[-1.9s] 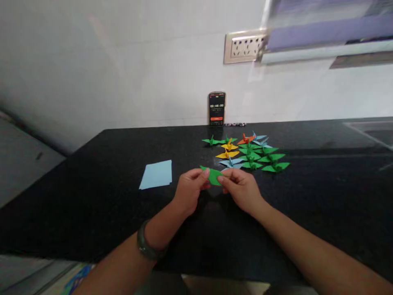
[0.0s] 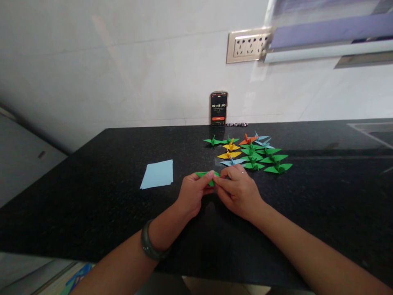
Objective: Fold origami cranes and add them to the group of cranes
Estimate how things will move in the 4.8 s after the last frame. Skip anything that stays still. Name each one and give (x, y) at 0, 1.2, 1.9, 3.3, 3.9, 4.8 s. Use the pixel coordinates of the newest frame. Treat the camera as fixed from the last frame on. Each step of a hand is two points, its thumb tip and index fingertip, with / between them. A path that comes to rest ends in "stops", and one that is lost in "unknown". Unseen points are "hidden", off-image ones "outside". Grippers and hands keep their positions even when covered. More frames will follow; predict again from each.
left hand: (214, 171)/(215, 178) (216, 172)/(213, 176) (216, 174)/(214, 178) (217, 174)/(212, 174) (201, 162)/(220, 176) (219, 182)/(220, 183)
right hand: (218, 184)/(212, 182) (216, 187)/(214, 186) (216, 181)/(216, 186) (224, 176)/(221, 176) (223, 178)/(216, 179) (223, 180)/(225, 188)

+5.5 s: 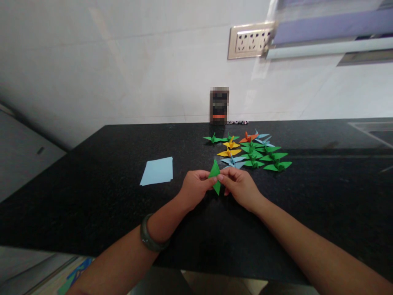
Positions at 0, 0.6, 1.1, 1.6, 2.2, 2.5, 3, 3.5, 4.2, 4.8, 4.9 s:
left hand: (220, 178)/(219, 180) (218, 174)/(218, 176) (216, 171)/(219, 177) (220, 175)/(221, 178) (217, 174)/(215, 176) (216, 176)/(214, 179) (216, 174)/(215, 180) (217, 172)/(216, 183) (218, 176)/(215, 188) (221, 178)/(222, 184) (221, 179)/(221, 184)
right hand: (216, 177)/(217, 178) (221, 171)/(225, 178) (217, 174)/(224, 179) (215, 176)/(226, 181) (213, 180)/(220, 182) (216, 181)/(223, 186) (218, 175)/(224, 184) (215, 176)/(222, 184) (221, 170)/(228, 181) (218, 177)/(224, 179) (219, 175)/(225, 173)

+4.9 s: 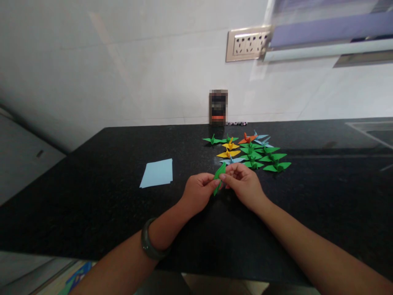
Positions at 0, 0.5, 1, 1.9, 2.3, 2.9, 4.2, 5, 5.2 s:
green origami paper being folded into a crane: (219, 178) (219, 178) (219, 174) (212, 178) (220, 179) (216, 177) (215, 173) stops
left hand: (221, 180)/(221, 186) (222, 181)/(222, 185) (217, 177)/(220, 178) (211, 170)/(207, 165) (220, 176)/(216, 176) (214, 174)/(212, 177) (216, 179)/(215, 179) (214, 177)/(216, 175) (213, 176)/(217, 177)
right hand: (219, 177)/(225, 174) (221, 178)/(225, 177) (223, 176)/(227, 174) (215, 187)/(218, 183) (219, 176)/(219, 181) (219, 178)/(221, 180) (219, 178)/(218, 184) (219, 177)/(216, 179) (218, 178)/(216, 178)

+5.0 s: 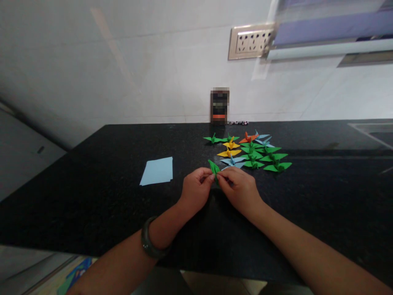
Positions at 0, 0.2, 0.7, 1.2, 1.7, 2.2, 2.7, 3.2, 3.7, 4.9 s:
green origami paper being folded into a crane: (216, 170) (216, 170) (216, 171) (222, 172) (221, 175) (221, 177) (221, 177) (218, 176) stops
left hand: (214, 176)/(216, 174) (213, 175)/(217, 176) (214, 176)/(220, 176) (217, 178)/(221, 177) (217, 177)/(219, 178) (218, 178)/(223, 179) (218, 176)/(219, 174) (215, 177)/(215, 176) (220, 176)/(218, 178) (221, 177)/(217, 183)
right hand: (219, 177)/(216, 178) (218, 177)/(216, 177) (220, 177)/(218, 178) (222, 176)/(222, 179) (222, 174)/(224, 179) (222, 175)/(222, 179) (221, 176)/(224, 177) (219, 179)/(219, 178) (221, 177)/(221, 177) (219, 176)/(220, 180)

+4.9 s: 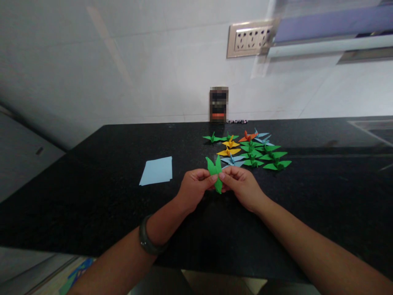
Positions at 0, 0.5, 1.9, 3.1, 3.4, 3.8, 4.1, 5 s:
left hand: (221, 177)/(217, 182) (221, 176)/(217, 179) (219, 177)/(216, 182) (221, 176)/(219, 185) (216, 170)/(219, 178) (215, 171)/(217, 172) (216, 172)/(218, 172) (223, 178)/(223, 184)
right hand: (218, 175)/(220, 179) (218, 181)/(221, 185) (219, 186)/(216, 188) (217, 178)/(223, 182) (223, 170)/(222, 177) (222, 179)/(217, 178) (223, 178)/(216, 175) (219, 180)/(220, 185)

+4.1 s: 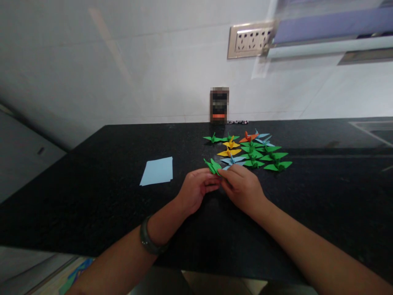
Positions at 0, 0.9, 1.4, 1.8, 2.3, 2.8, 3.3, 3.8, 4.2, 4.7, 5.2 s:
green origami paper being folded into a crane: (214, 168) (217, 173) (219, 171) (220, 171) (219, 173) (215, 171) (219, 172) stops
left hand: (216, 172)/(219, 172) (224, 178)/(223, 184) (224, 179)/(225, 182) (219, 178)/(219, 188) (221, 176)/(221, 184) (216, 170)/(218, 178) (219, 172)/(219, 177) (220, 175)/(216, 170) (220, 176)/(215, 176) (217, 176)/(219, 176) (219, 178)/(220, 175)
right hand: (223, 178)/(217, 175) (219, 180)/(220, 185) (219, 174)/(221, 172) (218, 177)/(222, 182) (221, 172)/(223, 179) (219, 180)/(217, 174) (218, 179)/(220, 180) (225, 173)/(229, 179) (221, 176)/(227, 180) (219, 177)/(228, 181) (224, 178)/(223, 182)

